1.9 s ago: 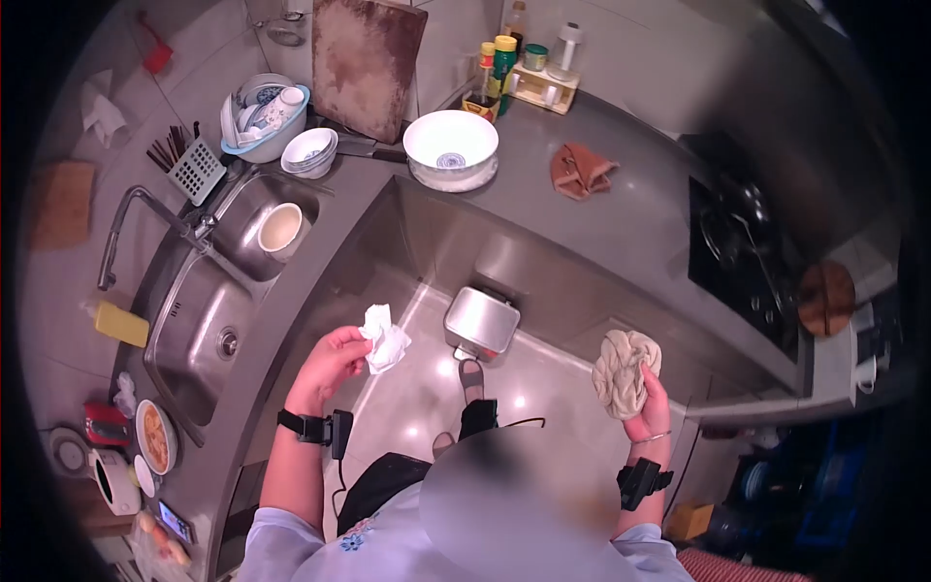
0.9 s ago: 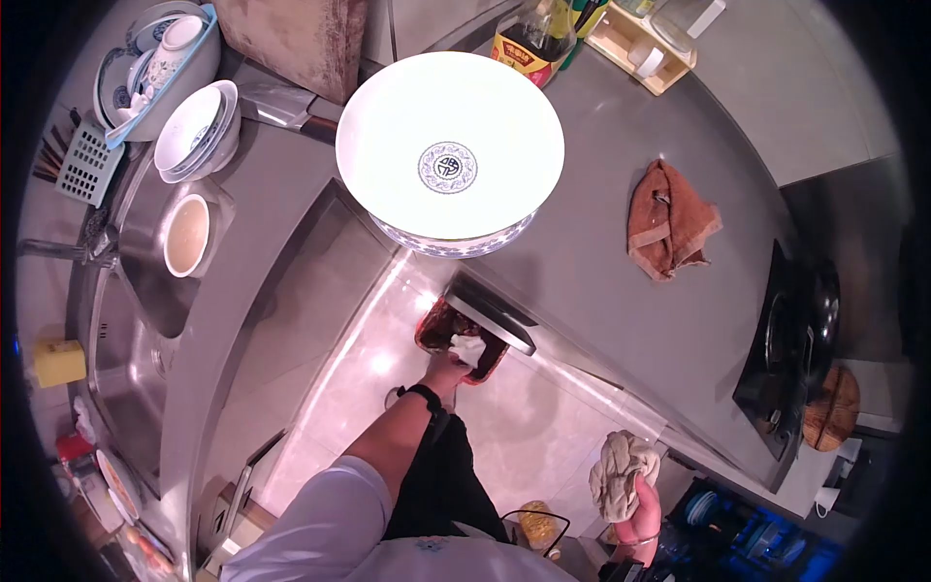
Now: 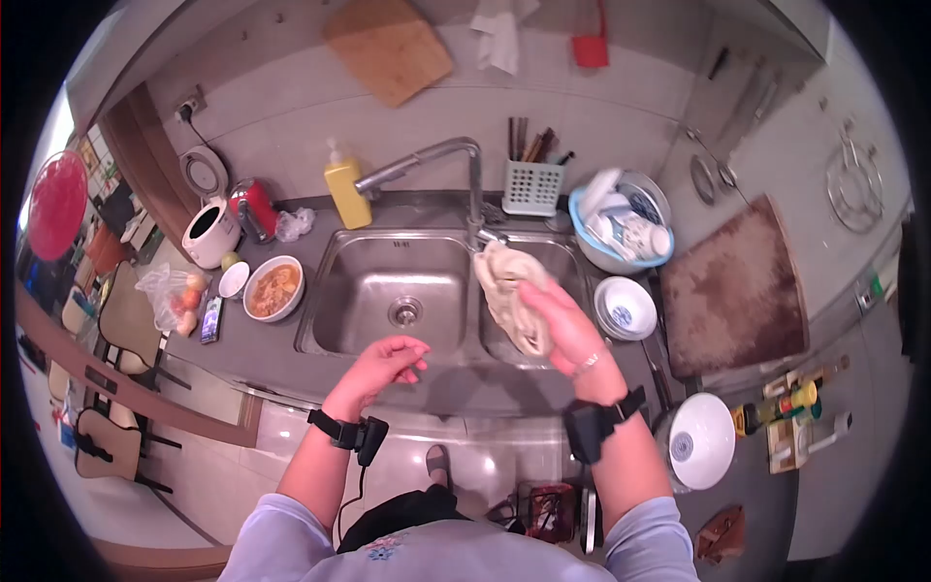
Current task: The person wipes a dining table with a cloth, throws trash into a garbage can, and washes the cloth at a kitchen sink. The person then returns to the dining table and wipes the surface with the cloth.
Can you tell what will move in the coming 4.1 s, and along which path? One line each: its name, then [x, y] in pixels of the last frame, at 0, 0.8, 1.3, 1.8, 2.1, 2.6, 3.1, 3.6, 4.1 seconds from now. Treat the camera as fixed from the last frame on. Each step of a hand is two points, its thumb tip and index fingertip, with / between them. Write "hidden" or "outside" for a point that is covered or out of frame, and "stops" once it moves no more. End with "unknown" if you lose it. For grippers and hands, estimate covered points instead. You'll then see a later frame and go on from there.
beige cloth: [511, 295] [423, 270] [389, 257] [399, 242] [400, 241] [400, 264] [397, 257] [389, 255] [388, 246]
left hand: [421, 346]/[427, 347] [412, 245]/[416, 246] [388, 229]/[390, 229] [379, 206]/[400, 203] [378, 210]/[394, 210] [384, 221]/[392, 218] [370, 202]/[386, 205] [375, 225]/[384, 221] [348, 226]/[357, 231]
right hand: [524, 281]/[506, 265] [451, 233]/[447, 242] [414, 250]/[408, 221] [385, 209]/[380, 215] [401, 213]/[402, 211] [381, 222]/[387, 222] [388, 221]/[389, 221] [370, 224]/[369, 226] [381, 218]/[387, 220]

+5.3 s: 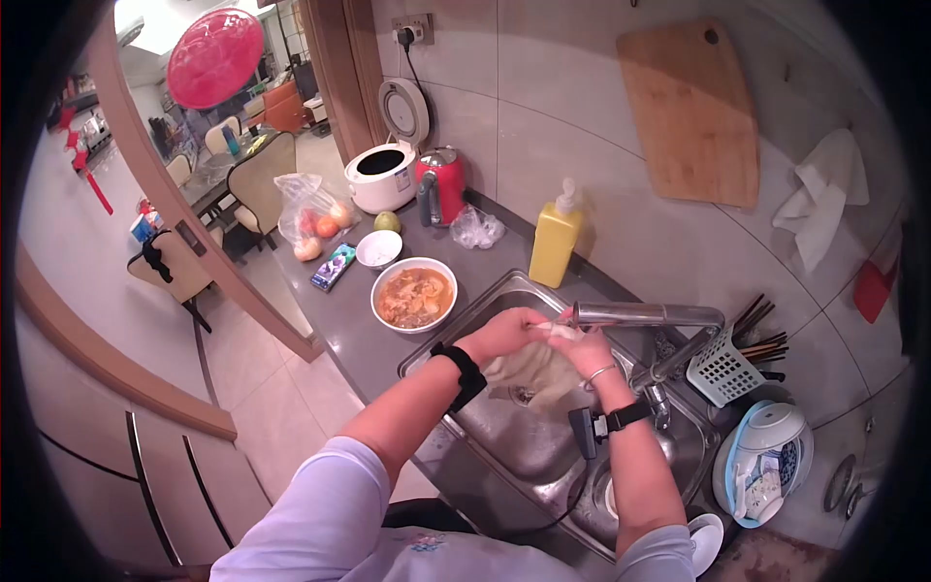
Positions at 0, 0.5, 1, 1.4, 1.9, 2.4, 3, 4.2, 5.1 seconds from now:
beige cloth: [534, 370] [552, 353] [551, 382] [555, 377] [571, 432] [570, 422] [578, 405] [580, 412] [570, 425]
left hand: [551, 331]/[553, 330] [541, 333]/[531, 326] [542, 355]/[555, 361] [556, 370]/[542, 358] [572, 427]/[579, 428] [563, 371]/[590, 380] [591, 403]/[575, 378] [586, 389]/[588, 347] [582, 373]/[576, 382]
right hand: [550, 333]/[566, 317] [550, 340]/[569, 318] [562, 375]/[563, 361] [673, 433]/[687, 427] [603, 413]/[558, 410] [582, 422]/[562, 410] [554, 417]/[573, 408] [596, 403]/[563, 421] [555, 412]/[576, 401]

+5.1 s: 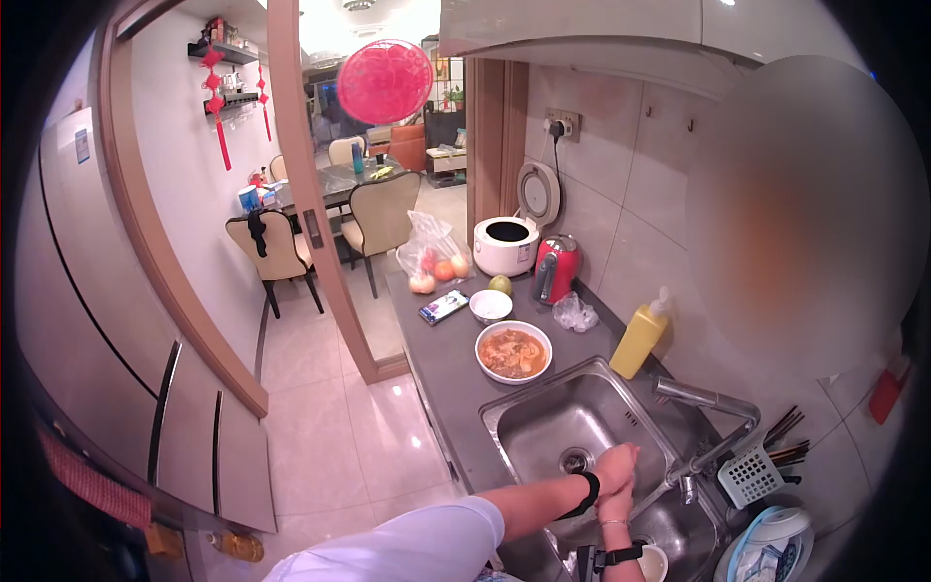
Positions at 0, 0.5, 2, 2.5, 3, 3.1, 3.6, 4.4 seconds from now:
beige cloth: [628, 473] [623, 476] [630, 481] [643, 497] [343, 432] [290, 402] [222, 335] [247, 218]
left hand: [639, 445]/[630, 453] [647, 441]/[667, 433] [623, 458]/[622, 457] [567, 494]/[577, 488] [313, 418]/[326, 426] [257, 393]/[276, 404] [216, 328]/[229, 336] [239, 222]/[244, 227]
right hand: [605, 476]/[624, 472] [638, 467]/[618, 496] [603, 499]/[629, 483] [641, 505]/[647, 497] [348, 412]/[366, 405] [292, 393]/[297, 384] [224, 331]/[233, 333] [246, 214]/[247, 222]

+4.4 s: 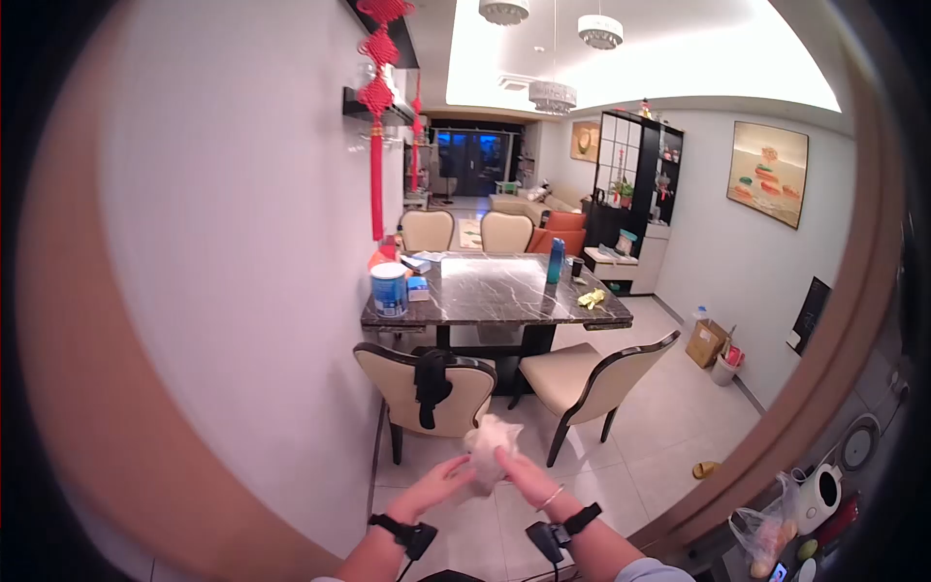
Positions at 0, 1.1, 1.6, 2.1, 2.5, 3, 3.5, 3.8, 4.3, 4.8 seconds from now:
beige cloth: [492, 450] [586, 297] [583, 287] [581, 266] [588, 304] [599, 314] [553, 292] [564, 295] [570, 296] [551, 311]
gold foil wrapper: [591, 298] [591, 298] [591, 298] [591, 298] [591, 298] [587, 296] [527, 291] [522, 282] [542, 277] [582, 285]
left hand: [475, 466]/[472, 460] [585, 290]/[588, 292] [567, 281]/[567, 283] [559, 278]/[558, 283] [582, 295]/[578, 297] [589, 296]/[581, 292] [527, 287]/[526, 291] [522, 277]/[521, 284] [542, 272]/[541, 277] [585, 279]/[583, 283]
right hand: [497, 448]/[482, 451] [595, 280]/[589, 288] [603, 276]/[599, 284] [589, 258]/[584, 264] [592, 303]/[606, 303] [599, 317]/[608, 312] [549, 291]/[555, 287] [566, 292]/[568, 285] [572, 297]/[574, 291] [552, 311]/[550, 310]

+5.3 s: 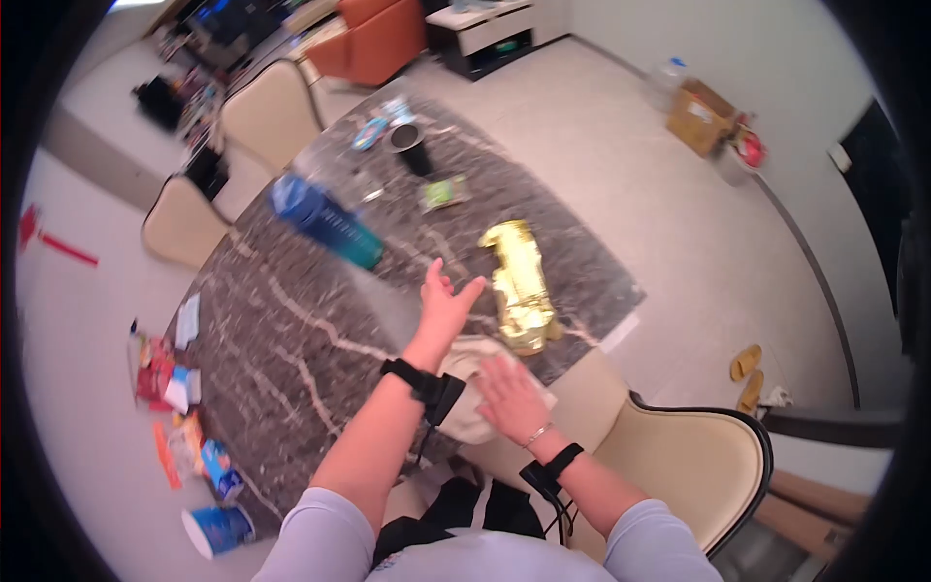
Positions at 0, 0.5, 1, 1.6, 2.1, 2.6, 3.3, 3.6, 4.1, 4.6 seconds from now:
beige cloth: [483, 387] [368, 394] [310, 469] [324, 472] [265, 489] [249, 460] [212, 417] [239, 339] [269, 455] [338, 355]
left hand: [478, 276]/[437, 257] [289, 467]/[278, 464] [289, 539]/[291, 537] [291, 562]/[295, 557] [274, 549]/[278, 545] [274, 512]/[250, 510] [281, 512]/[251, 506] unknown
right hand: [475, 415]/[471, 381] [367, 391]/[356, 347] [339, 508]/[305, 480] [348, 495]/[320, 479] [269, 490]/[249, 481] [252, 466]/[229, 453] [211, 428]/[201, 417] [237, 344]/[223, 321] [276, 481]/[263, 458] [330, 363]/[326, 328]

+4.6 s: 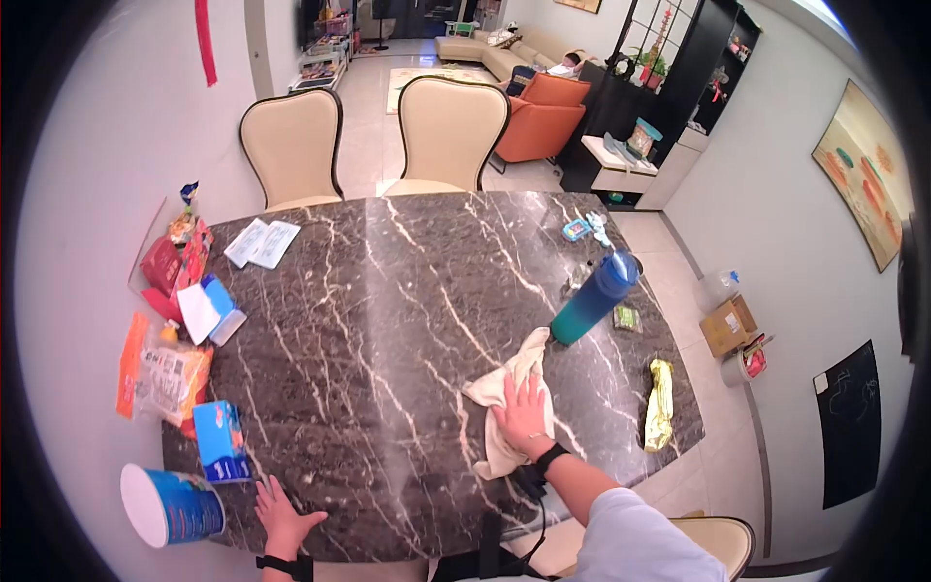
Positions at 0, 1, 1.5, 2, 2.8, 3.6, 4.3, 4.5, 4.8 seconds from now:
beige cloth: [511, 403] [283, 296] [387, 280] [263, 384] [267, 404] [491, 450] [427, 355] [528, 383] [586, 439]
left hand: [325, 515]/[266, 475] [328, 500]/[275, 461] [325, 497]/[274, 458] [325, 499]/[273, 456] [326, 500]/[271, 457] [327, 502]/[270, 455] [334, 496]/[295, 470] [339, 496]/[303, 471] [329, 498]/[310, 479]
right hand: [494, 406]/[510, 373] [264, 310]/[262, 288] [373, 279]/[375, 255] [257, 392]/[242, 374] [276, 425]/[258, 411] [493, 469]/[488, 437] [424, 350]/[422, 325] [526, 396]/[528, 367] [580, 452]/[589, 433]

